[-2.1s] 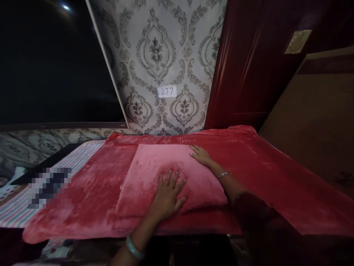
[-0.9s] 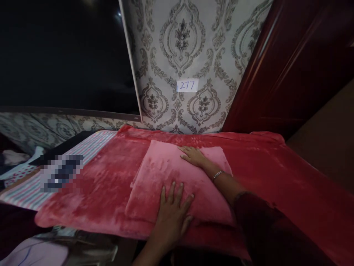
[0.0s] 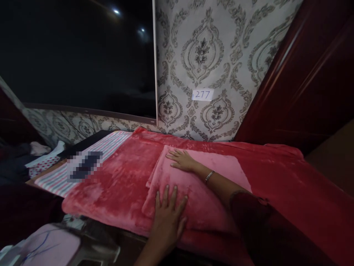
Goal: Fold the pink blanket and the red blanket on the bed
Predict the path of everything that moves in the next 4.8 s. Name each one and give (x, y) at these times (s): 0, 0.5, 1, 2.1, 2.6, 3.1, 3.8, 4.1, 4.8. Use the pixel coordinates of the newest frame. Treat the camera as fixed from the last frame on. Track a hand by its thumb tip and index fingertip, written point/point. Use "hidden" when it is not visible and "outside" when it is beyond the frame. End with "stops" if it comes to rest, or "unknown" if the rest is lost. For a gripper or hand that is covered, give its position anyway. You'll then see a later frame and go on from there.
left hand: (183, 215)/(187, 196) (183, 215)/(187, 196) (171, 204)/(171, 187) (167, 200)/(170, 187) (175, 191)/(175, 178) (192, 196)/(191, 181) (196, 200)/(197, 184) (197, 199)/(196, 183) (195, 168)/(198, 159)
right hand: (170, 166)/(166, 156) (171, 159)/(169, 151) (161, 178)/(154, 168) (164, 169)/(161, 158) (177, 206)/(173, 187) (203, 202)/(198, 185) (223, 190)/(221, 177) (224, 190)/(222, 176) (200, 211)/(191, 194)

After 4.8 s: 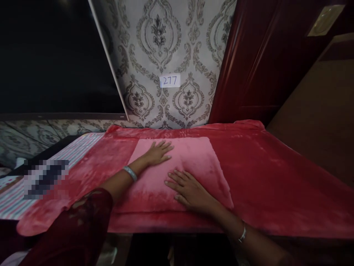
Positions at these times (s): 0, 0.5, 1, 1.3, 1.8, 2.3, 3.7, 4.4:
left hand: (170, 157)/(174, 148) (166, 150)/(166, 142) (195, 166)/(202, 160) (187, 151)/(189, 143) (184, 146)/(184, 138) (178, 173)/(175, 158) (171, 185)/(169, 168) (146, 181)/(147, 169)
right hand: (174, 197)/(165, 183) (173, 198)/(164, 183) (190, 196)/(181, 181) (190, 197)/(181, 182) (189, 196)/(181, 181) (184, 157)/(180, 148) (190, 186)/(189, 170) (212, 182)/(207, 168)

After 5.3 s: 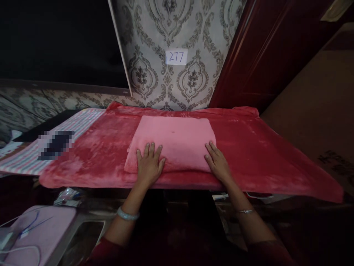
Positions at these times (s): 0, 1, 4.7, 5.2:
left hand: (163, 158)/(161, 146) (146, 150)/(143, 139) (141, 143)/(137, 133) (155, 141)/(155, 131)
right hand: (206, 155)/(205, 145) (189, 161)/(186, 150) (209, 144)/(211, 135) (188, 143)/(186, 132)

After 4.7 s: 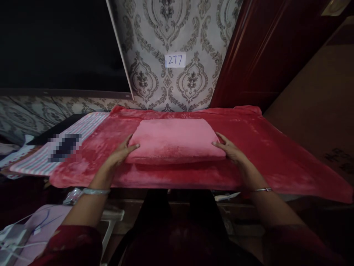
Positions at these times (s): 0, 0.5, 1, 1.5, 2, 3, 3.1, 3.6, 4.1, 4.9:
left hand: (142, 145)/(139, 136) (156, 143)/(155, 133) (165, 149)/(164, 138) (164, 149)/(163, 138) (178, 137)/(180, 129) (161, 129)/(155, 122) (166, 133)/(161, 125) (168, 137)/(164, 129) (167, 140)/(166, 131) (149, 152)/(145, 143)
right hand: (209, 144)/(211, 135) (188, 143)/(186, 133) (176, 149)/(174, 139) (189, 145)/(193, 135) (183, 131)/(180, 124) (179, 132)/(178, 126) (174, 132)/(170, 126) (194, 128)/(196, 124) (181, 139)/(180, 131) (200, 150)/(199, 142)

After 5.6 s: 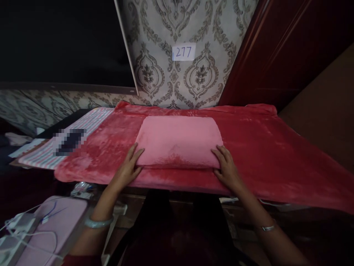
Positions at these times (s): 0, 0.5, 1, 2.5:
folded pink blanket: (179, 140) (178, 139) (176, 140) (184, 130)
left hand: (140, 165)/(142, 150) (133, 163)/(139, 152) (134, 162)/(138, 152) (139, 120)/(131, 108)
right hand: (216, 167)/(212, 148) (222, 165)/(212, 151) (220, 166)/(214, 149) (220, 109)/(217, 104)

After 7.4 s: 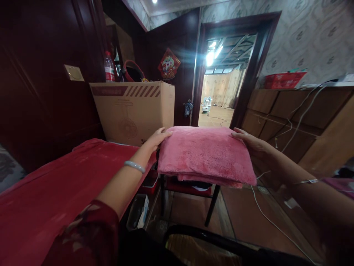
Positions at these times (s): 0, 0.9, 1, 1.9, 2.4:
left hand: (173, 133)/(168, 129) (173, 154)/(170, 156) (175, 158)/(172, 158) (166, 154)/(163, 153) (197, 142)/(194, 130)
right hand: (228, 133)/(228, 127) (233, 155)/(228, 156) (233, 162)/(230, 167) (236, 127)/(233, 132) (204, 137)/(204, 130)

